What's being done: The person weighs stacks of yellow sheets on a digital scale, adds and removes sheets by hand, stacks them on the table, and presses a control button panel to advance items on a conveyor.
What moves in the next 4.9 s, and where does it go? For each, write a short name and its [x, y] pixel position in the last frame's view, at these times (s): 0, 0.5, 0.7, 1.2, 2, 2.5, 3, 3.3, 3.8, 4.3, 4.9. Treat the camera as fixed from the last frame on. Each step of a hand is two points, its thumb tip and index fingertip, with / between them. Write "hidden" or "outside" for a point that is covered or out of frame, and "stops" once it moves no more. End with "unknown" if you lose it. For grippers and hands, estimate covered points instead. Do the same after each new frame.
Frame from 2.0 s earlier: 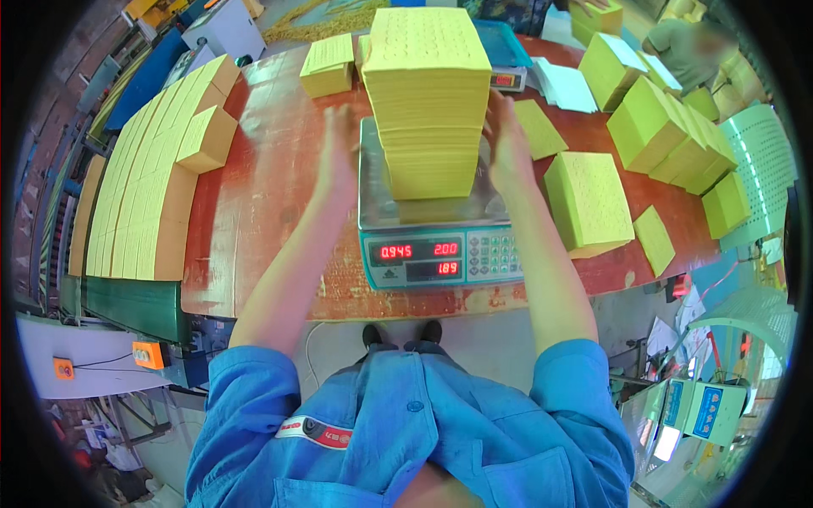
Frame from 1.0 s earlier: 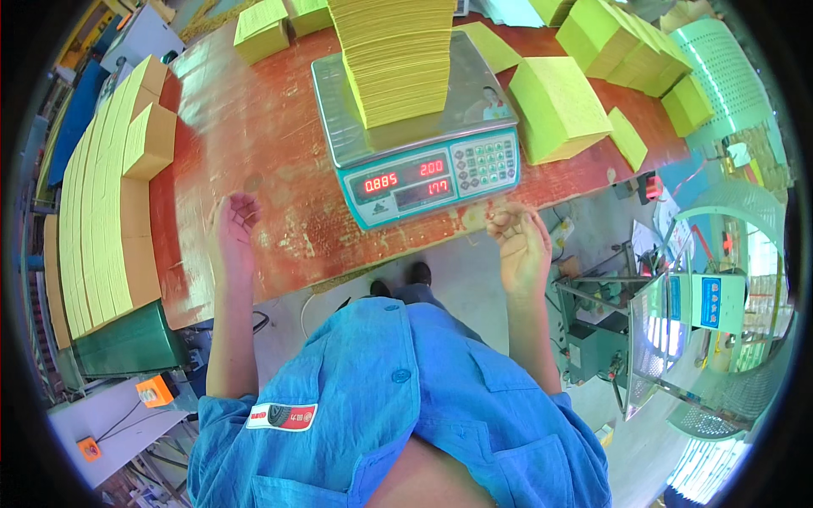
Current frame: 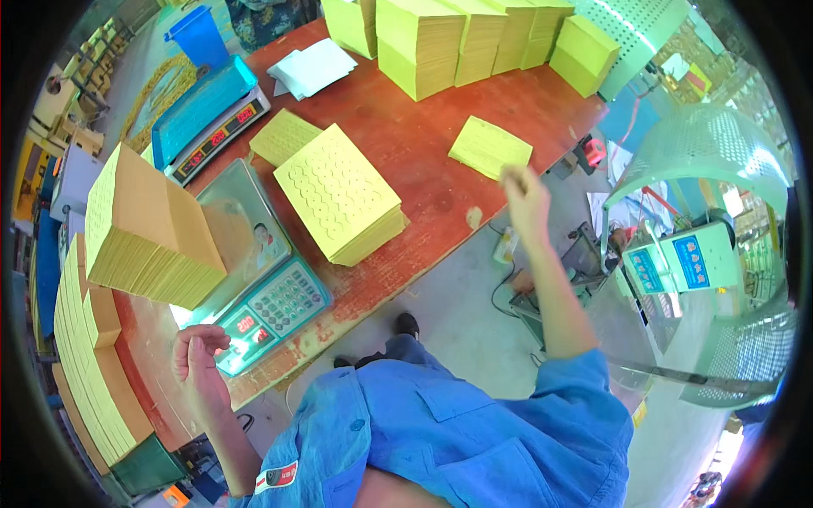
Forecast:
thin bunch of yellow sheets: [490, 147] [503, 180] [496, 193] [499, 228] [363, 216] [165, 294] [117, 263] [103, 182] [129, 167] [131, 170] [126, 174]
left hand: [197, 336]/[211, 331] [269, 332]/[278, 325] [286, 336]/[299, 332] [462, 269]/[473, 265] [323, 273]/[320, 227] [129, 302]/[142, 270] [70, 340]/[90, 311] [69, 230]/[85, 213] [103, 190]/[105, 203] [104, 198]/[108, 206] [98, 209]/[104, 221]
right hand: [508, 183]/[507, 174] [522, 179]/[529, 160] [530, 193]/[538, 181] [536, 250]/[534, 243] [452, 242]/[427, 203] [107, 233]/[84, 172] [79, 238]/[90, 220] [105, 156]/[114, 155] [136, 158]/[144, 158] stops

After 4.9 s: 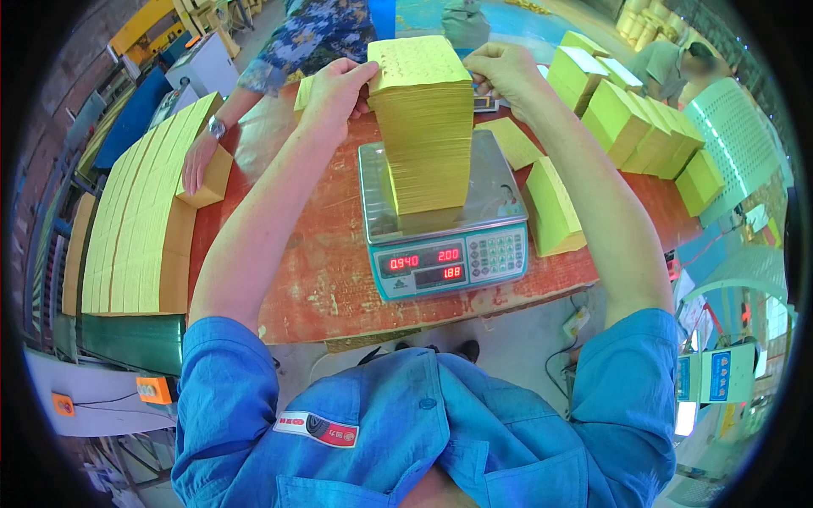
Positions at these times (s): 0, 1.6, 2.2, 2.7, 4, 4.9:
thin bunch of yellow sheets: [417, 63] hidden hidden [496, 93] [595, 259] [603, 253]
left hand: [375, 62]/[369, 77] [272, 100]/[275, 89] [328, 51]/[332, 41] [401, 80]/[405, 71] [293, 158]/[301, 144] [411, 50]/[399, 54]
right hand: [464, 62]/[467, 67] [533, 90]/[531, 96] [535, 90]/[530, 93] [515, 93]/[510, 99] [615, 254]/[614, 240] [453, 101]/[446, 76]

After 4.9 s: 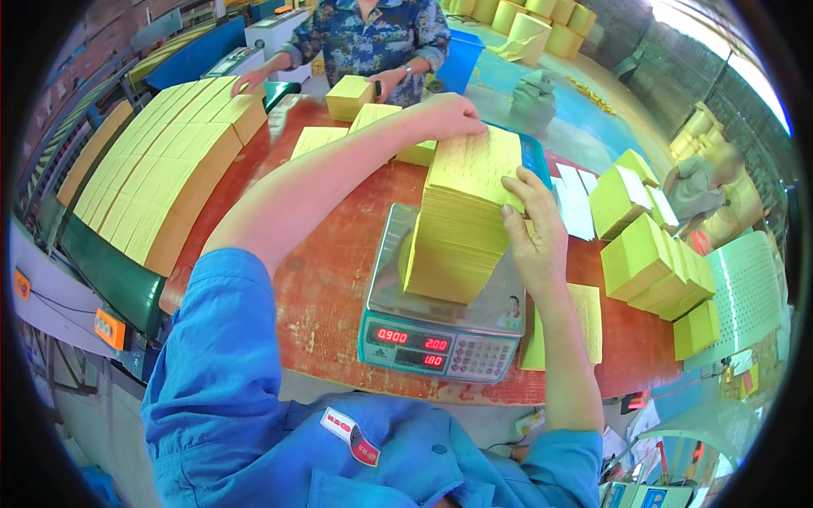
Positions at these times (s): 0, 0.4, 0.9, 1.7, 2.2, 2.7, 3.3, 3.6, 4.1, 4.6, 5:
few embossed yellow sheets: hidden hidden hidden [454, 140] [412, 86] [445, 309] [484, 121] [479, 150] stops
left hand: [484, 131]/[471, 128] [445, 121]/[449, 92] [440, 132]/[436, 143] [424, 141]/[429, 154] [492, 146]/[564, 89] [409, 289]/[440, 262] [444, 114]/[438, 127] [448, 146]/[437, 160] [451, 151]/[438, 166] [454, 152]/[443, 166] [459, 147]/[449, 167]
right hand: [505, 211]/[509, 182] [542, 208]/[550, 183] [516, 190]/[512, 177] [516, 113]/[505, 127] [497, 127]/[492, 120] [485, 318]/[482, 289] [539, 111]/[544, 93] [508, 125]/[509, 115] [512, 133]/[517, 121] [515, 140]/[525, 127] [513, 143]/[524, 131]

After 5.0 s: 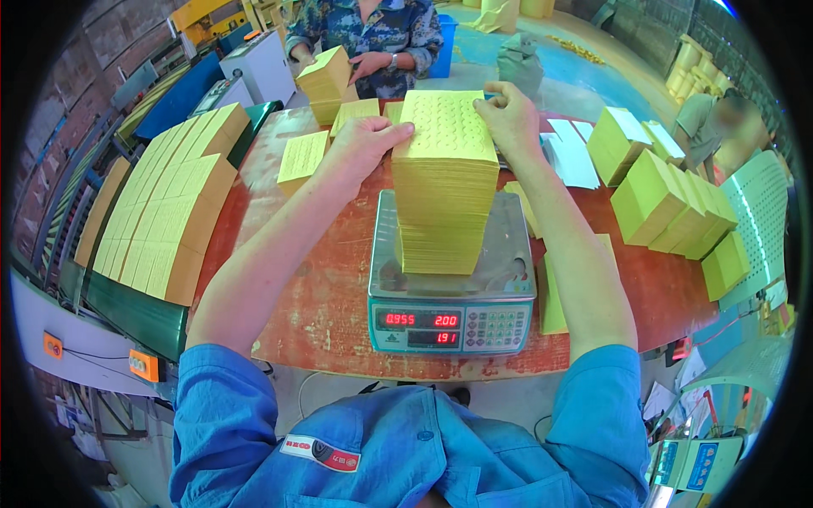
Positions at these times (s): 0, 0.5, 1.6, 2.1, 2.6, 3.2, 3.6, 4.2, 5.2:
tall stack of yellow sheets: [443, 188] [443, 188] [443, 188] [430, 229] [427, 223] [435, 238] [644, 247] [704, 271] [715, 269]
left hand: [415, 120]/[409, 142] [283, 240]/[288, 265] [391, 96]/[400, 110] [410, 174]/[413, 182] [419, 157]/[418, 172] [340, 173]/[364, 178] [584, 186]/[579, 191] [701, 252]/[688, 250] [724, 315]/[713, 312]
right hand: [477, 104]/[487, 90] [524, 148]/[523, 136] [481, 145]/[465, 144] [483, 203]/[462, 200] [480, 334]/[472, 324] [482, 313]/[464, 295] [651, 301]/[639, 281] [698, 308]/[701, 303] [667, 317]/[668, 312]

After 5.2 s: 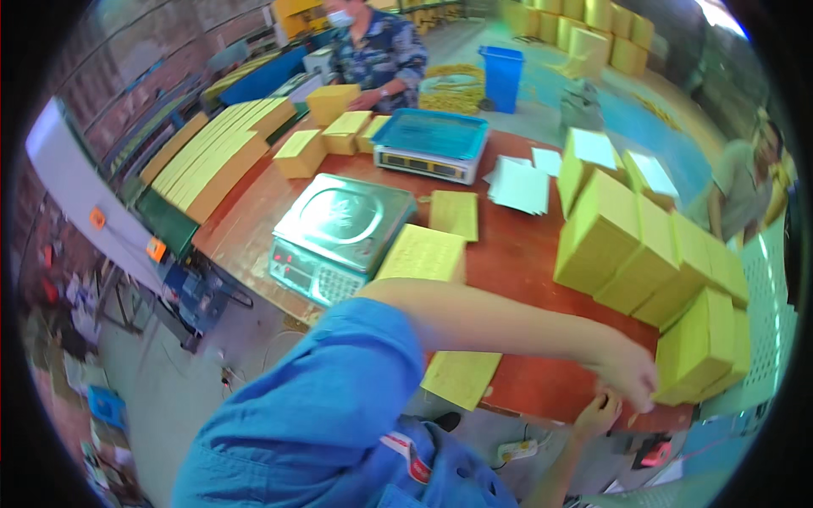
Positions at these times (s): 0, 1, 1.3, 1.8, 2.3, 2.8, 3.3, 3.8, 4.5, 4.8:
short stack of yellow sheets: [203, 203] [203, 203] [203, 203] [214, 196] [216, 204] [223, 253] [260, 207] [340, 202] [326, 208] [326, 208]
short stack of yellow sheets: [222, 185] [222, 185] [222, 185] [222, 185] [222, 185] [222, 185] [222, 185] [222, 185] [231, 174] [236, 174]
left hand: [642, 412]/[636, 405] [186, 308]/[193, 307] [186, 249]/[186, 238] [211, 201]/[205, 189] [211, 194]/[211, 198] [213, 237]/[221, 216] [250, 213]/[266, 212] [323, 210]/[347, 216] [233, 168]/[222, 161] [236, 181]/[229, 164]
right hand: [605, 398]/[608, 392] [241, 308]/[235, 308] [227, 281]/[222, 282] [220, 275]/[218, 275] [212, 269]/[210, 270] [218, 279]/[226, 270] [226, 241]/[245, 209] [316, 215]/[331, 180] [231, 232]/[232, 219] [225, 240]/[228, 233]

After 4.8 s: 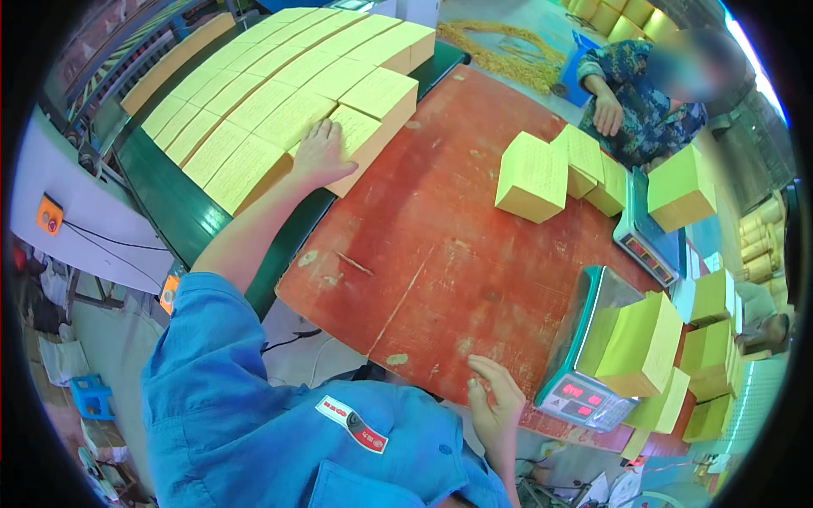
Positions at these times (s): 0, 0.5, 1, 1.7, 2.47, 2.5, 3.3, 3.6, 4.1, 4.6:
short stack of yellow sheets: [346, 146] [344, 152] [432, 267] [451, 391] [688, 361] [695, 358] [681, 327] [674, 314] [673, 318] [669, 358]
left hand: [353, 166]/[333, 123] [340, 126]/[331, 123] [433, 262]/[452, 243] [411, 396]/[420, 382] [688, 341]/[681, 310] [711, 336]/[704, 303] [693, 283]/[671, 281] [665, 259]/[645, 256] [654, 284]/[648, 285] [416, 337]/[425, 331]
right hand: [472, 382]/[475, 365] [439, 378]/[440, 361] [474, 369]/[483, 346] [475, 385]/[483, 358] [682, 363]/[666, 352] [694, 351]/[680, 344] [681, 338]/[665, 336] [679, 334]/[664, 324] [688, 326]/[663, 309] [563, 467]/[554, 462]

